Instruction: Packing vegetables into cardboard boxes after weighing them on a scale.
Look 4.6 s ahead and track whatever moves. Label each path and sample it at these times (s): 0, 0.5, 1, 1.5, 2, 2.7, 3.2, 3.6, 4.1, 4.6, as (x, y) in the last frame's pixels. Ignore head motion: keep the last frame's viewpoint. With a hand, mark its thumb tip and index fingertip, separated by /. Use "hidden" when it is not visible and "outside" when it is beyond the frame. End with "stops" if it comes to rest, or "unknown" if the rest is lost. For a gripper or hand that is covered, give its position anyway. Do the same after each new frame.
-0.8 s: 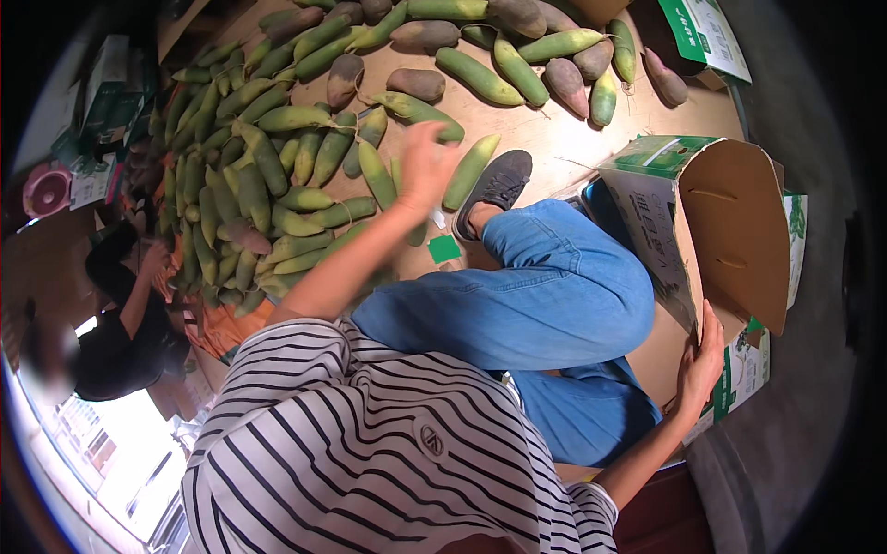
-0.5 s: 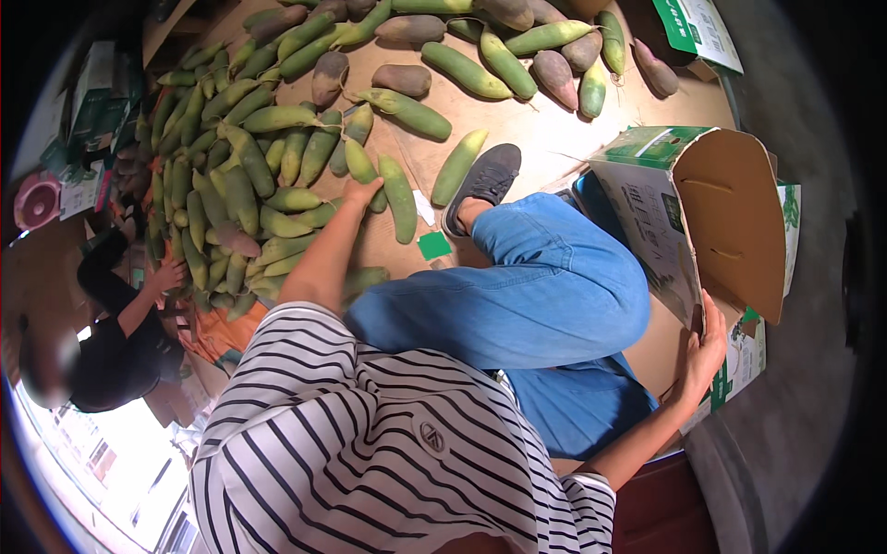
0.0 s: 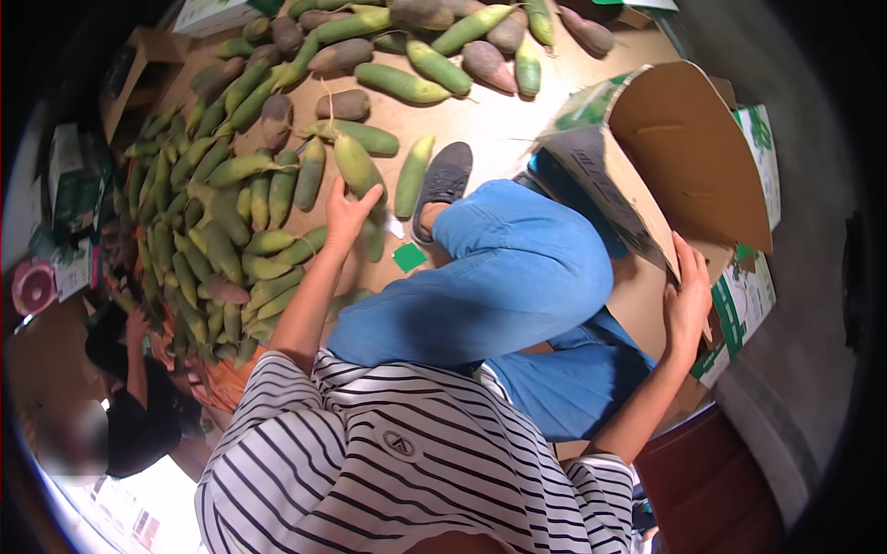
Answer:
green radish: (356, 166) (734, 212) hidden hidden hidden hidden hidden hidden hidden hidden
green radish: (241, 168) (241, 168) (241, 168) (241, 168) (355, 170) (406, 182) (760, 194) (649, 161) stops
left hand: (379, 189)/(361, 175) (702, 185)/(722, 169) (335, 167)/(335, 161) (305, 193)/(306, 186) (405, 198)/(413, 180) (389, 210)/(387, 174) (708, 185)/(749, 141) (594, 120)/(605, 91) (377, 248)/(372, 238) (461, 154)/(455, 136)
right hand: (679, 283)/(680, 235) (677, 284)/(677, 236) (686, 292)/(682, 235) (686, 294)/(683, 233) (685, 296)/(682, 235) (662, 286)/(674, 238) (664, 271)/(669, 237) (657, 283)/(666, 238) (680, 282)/(683, 236) (677, 286)/(679, 241)

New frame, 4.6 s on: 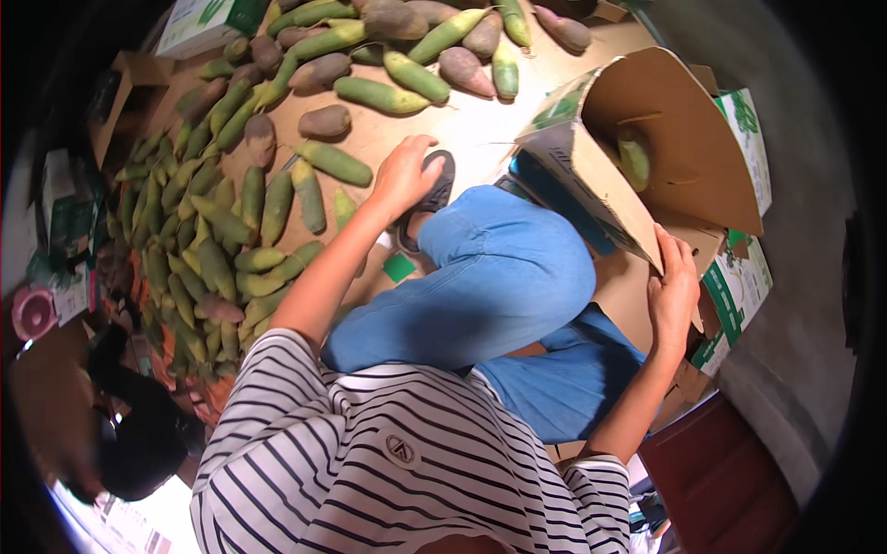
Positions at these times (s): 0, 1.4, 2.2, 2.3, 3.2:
green radish: (403, 177) (658, 195) hidden hidden (642, 191)
green radish: (346, 222) (346, 222) (350, 232) (348, 233) (713, 150)
left hand: (437, 161)/(430, 144) (660, 184)/(684, 149) (366, 244)/(343, 241) (367, 240)/(345, 238) (643, 140)/(672, 99)
right hand: (665, 274)/(662, 228) (651, 267)/(657, 226) (665, 268)/(665, 220) (666, 268)/(665, 219) (649, 263)/(653, 219)

